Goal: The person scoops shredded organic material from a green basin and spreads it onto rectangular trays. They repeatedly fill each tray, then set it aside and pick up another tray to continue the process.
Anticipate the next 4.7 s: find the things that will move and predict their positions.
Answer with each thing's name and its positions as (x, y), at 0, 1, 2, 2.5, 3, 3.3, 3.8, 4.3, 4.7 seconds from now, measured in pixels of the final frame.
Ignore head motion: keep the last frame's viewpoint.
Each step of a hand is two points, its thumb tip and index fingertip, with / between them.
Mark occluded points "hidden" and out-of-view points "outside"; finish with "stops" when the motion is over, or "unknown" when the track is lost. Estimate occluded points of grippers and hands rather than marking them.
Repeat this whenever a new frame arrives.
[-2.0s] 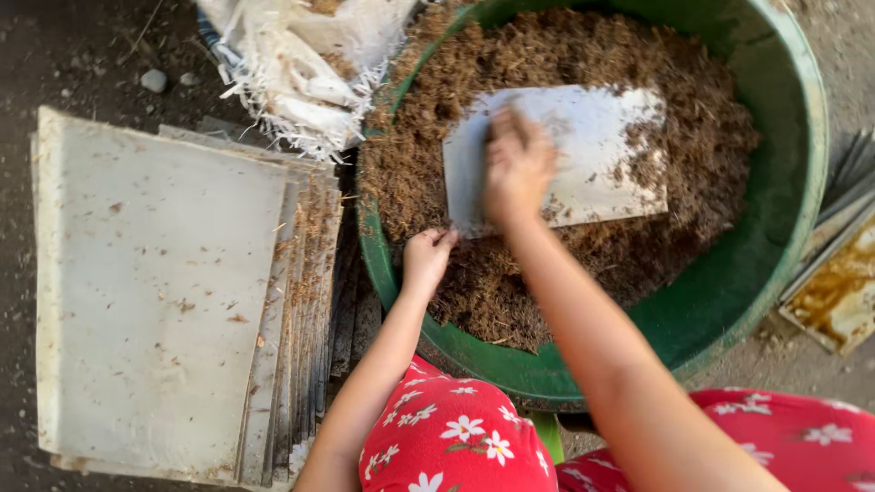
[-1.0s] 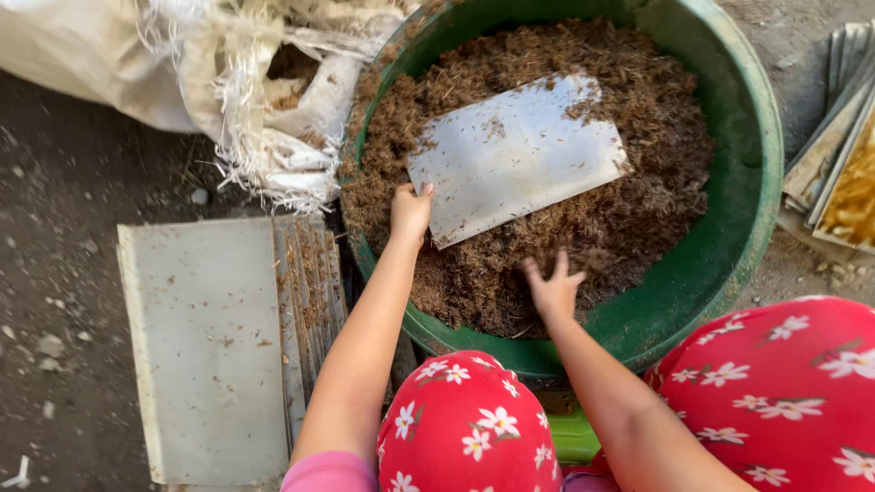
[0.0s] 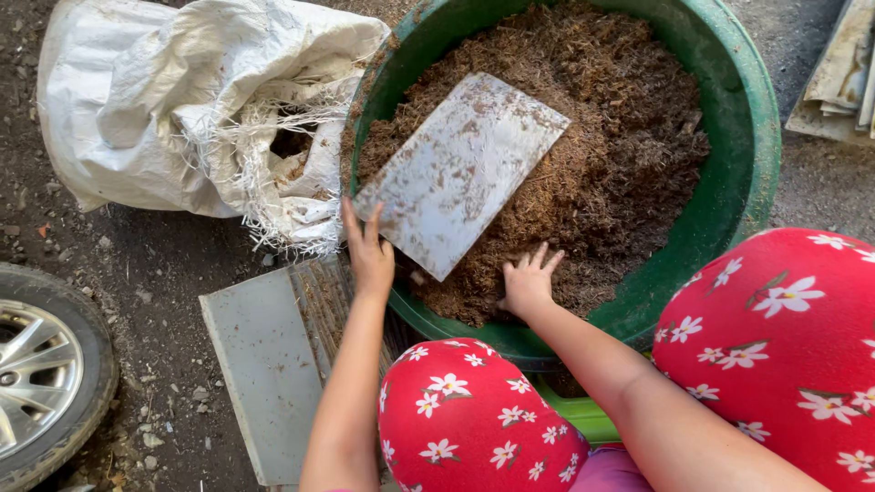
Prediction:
scrubbed rectangular metal tray: (462, 175) (508, 171) (521, 175) (524, 187) (497, 159) (500, 158) (504, 158) (507, 153) (503, 165)
clump of shredded brown material: (526, 246) (487, 226) (439, 208) (594, 89) (646, 180) (628, 221) (593, 240) (472, 197) (550, 135)
left hand: (387, 235)/(382, 209) (453, 248)/(445, 233) (473, 259)/(460, 247) (477, 267)/(464, 266) (464, 249)/(452, 247) (460, 241)/(448, 239) (462, 235)/(451, 232) (464, 249)/(450, 241) (460, 249)/(448, 244)
right hand: (503, 311)/(512, 263) (490, 251)/(498, 200) (465, 209)/(441, 174) (584, 93)/(582, 63) (631, 198)/(662, 159) (617, 251)/(643, 202) (589, 258)/(592, 227) (480, 213)/(466, 185) (537, 145)/(538, 111)

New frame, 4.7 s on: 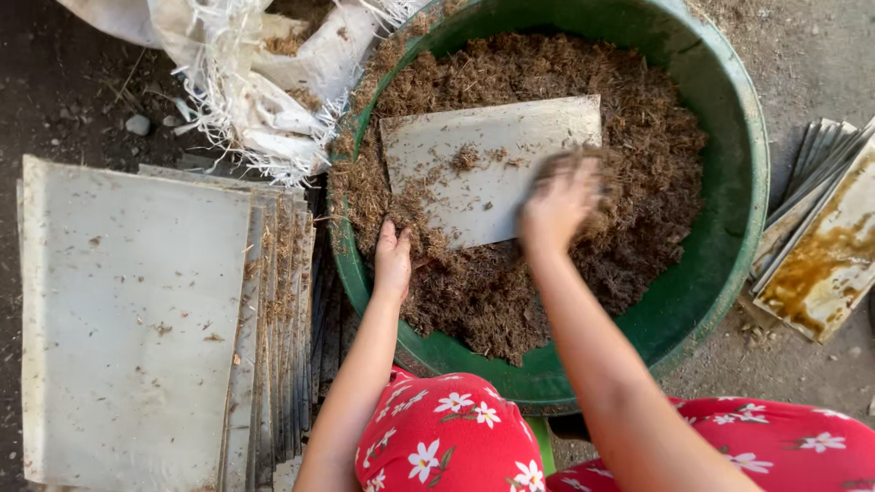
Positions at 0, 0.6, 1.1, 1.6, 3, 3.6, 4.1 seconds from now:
scrubbed rectangular metal tray: (489, 169) (495, 171) (515, 165) (519, 170) (507, 176) (498, 163) (492, 162)
clump of shredded brown material: (567, 178) (583, 181) (397, 151) (424, 90) (617, 161) (521, 216) (469, 277)
left hand: (406, 230)/(390, 216) (411, 229)/(392, 216) (423, 247)/(416, 227) (425, 247)/(413, 228) (417, 246)/(406, 232) (387, 226)/(391, 227) (400, 226)/(394, 210)
right hand: (552, 179)/(569, 149) (562, 181)/(578, 155) (422, 162)/(392, 155) (421, 125)/(421, 116) (593, 166)/(616, 141) (509, 221)/(517, 192) (440, 310)/(462, 276)

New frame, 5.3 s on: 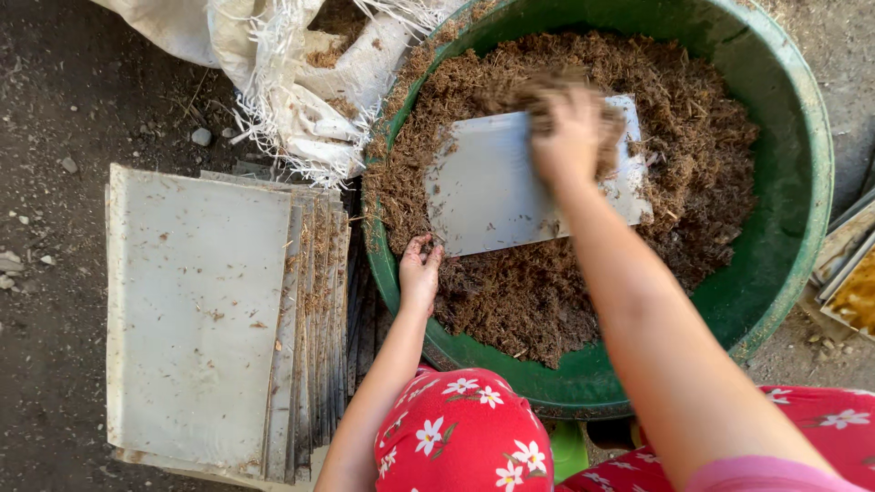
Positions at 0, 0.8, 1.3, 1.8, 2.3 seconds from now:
scrubbed rectangular metal tray: (526, 178) (520, 158) (503, 145) (576, 83) (590, 80)
left hand: (441, 249)/(433, 237) (415, 199)/(408, 180) (414, 143)/(417, 156) outside (629, 16)/(602, 2)
right hand: (547, 147)/(550, 102) (611, 203)/(642, 167) (733, 199)/(764, 146) (747, 164)/(776, 118) (759, 165)/(784, 125)

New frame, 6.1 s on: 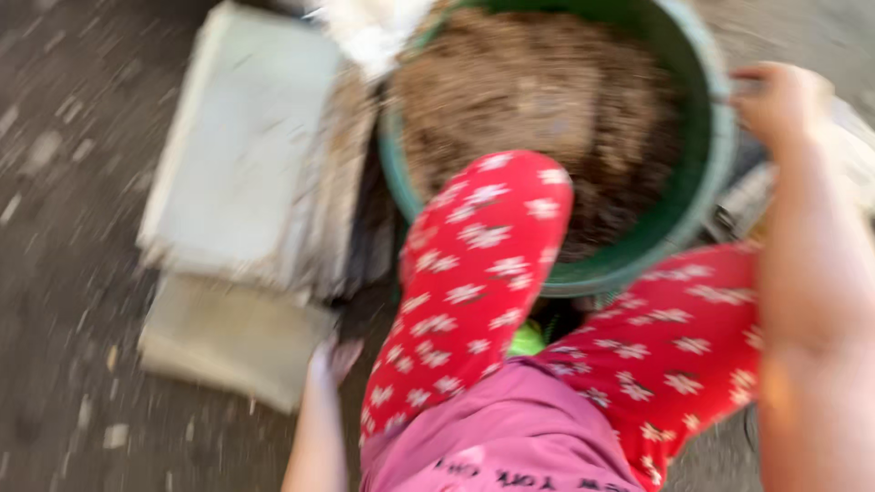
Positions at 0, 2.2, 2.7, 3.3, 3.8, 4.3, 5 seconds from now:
brown-stained metal tray: hidden (851, 126) (606, 44) (546, 100) (548, 103) (549, 103) (593, 44)
metal tray with rippled brown residue: hidden (852, 146) (609, 67) (578, 86) stops
left hand: (331, 323)/(345, 325) (297, 188)/(293, 170) (344, 98)/(344, 82) (444, 137)/(438, 137) (476, 123)/(459, 123) (451, 132)/(434, 131) (472, 8)/(472, 23)
right hand: (713, 104)/(729, 78) outside (703, 83)/(704, 77) (515, 226)/(509, 205) (429, 226)/(424, 180) (452, 234)/(435, 198) (452, 250)/(438, 213)

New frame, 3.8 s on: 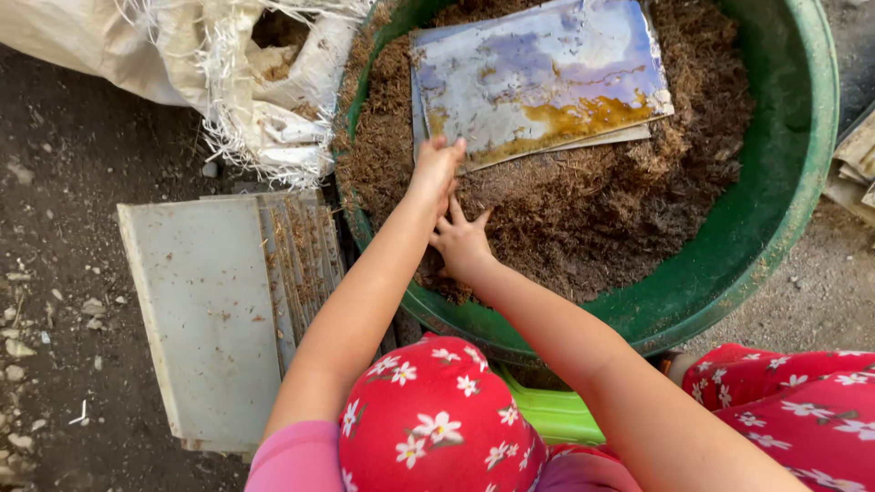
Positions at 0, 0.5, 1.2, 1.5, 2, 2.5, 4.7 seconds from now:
brown-stained metal tray: (540, 82) (542, 80) (572, 20) outside outside stops
metal tray with rippled brown residue: (561, 137) (561, 137) (561, 137) (561, 137) (552, 82) (516, 122) (506, 128)
left hand: (457, 143)/(440, 141) (434, 158)/(417, 157) (391, 31)/(403, 40) outside (411, 110)/(402, 114) (405, 180)/(397, 171) (315, 60)/(319, 62)
right hand: (443, 279)/(421, 227) (473, 273)/(441, 243) (479, 286)/(451, 253) (480, 288)/(450, 254) (479, 278)/(444, 245) (499, 277)/(471, 253) (715, 118)/(743, 79)

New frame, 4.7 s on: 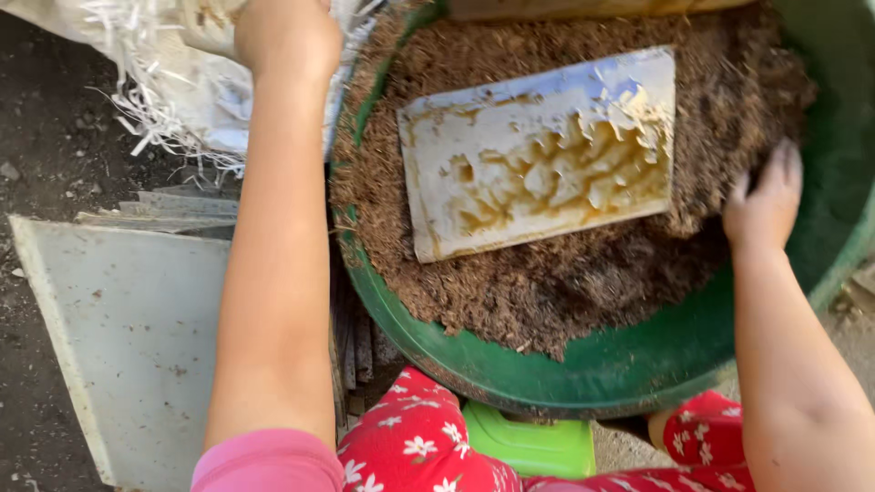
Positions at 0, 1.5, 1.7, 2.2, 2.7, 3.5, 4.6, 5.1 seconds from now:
metal tray with rippled brown residue: (539, 153) (539, 153) (539, 153) (539, 153) (547, 141) (549, 138) stops
clump of shredded brown material: hidden (557, 269) (527, 278) (532, 253) (470, 166) (486, 207) (558, 269) (538, 224)
left hand: (311, 12)/(314, 14) (443, 285)/(405, 241) (459, 300)/(422, 241) (400, 224)/(396, 211) (417, 216)/(409, 202) (415, 224)/(404, 220) (439, 208)/(407, 195) (443, 208)/(414, 193)
right hand: (745, 168)/(786, 134) (551, 287)/(587, 255) (505, 322)/(554, 261) (517, 289)/(548, 242) (412, 218)/(414, 184) (473, 242)/(470, 233) (531, 317)/(541, 269) (511, 253)/(534, 198)

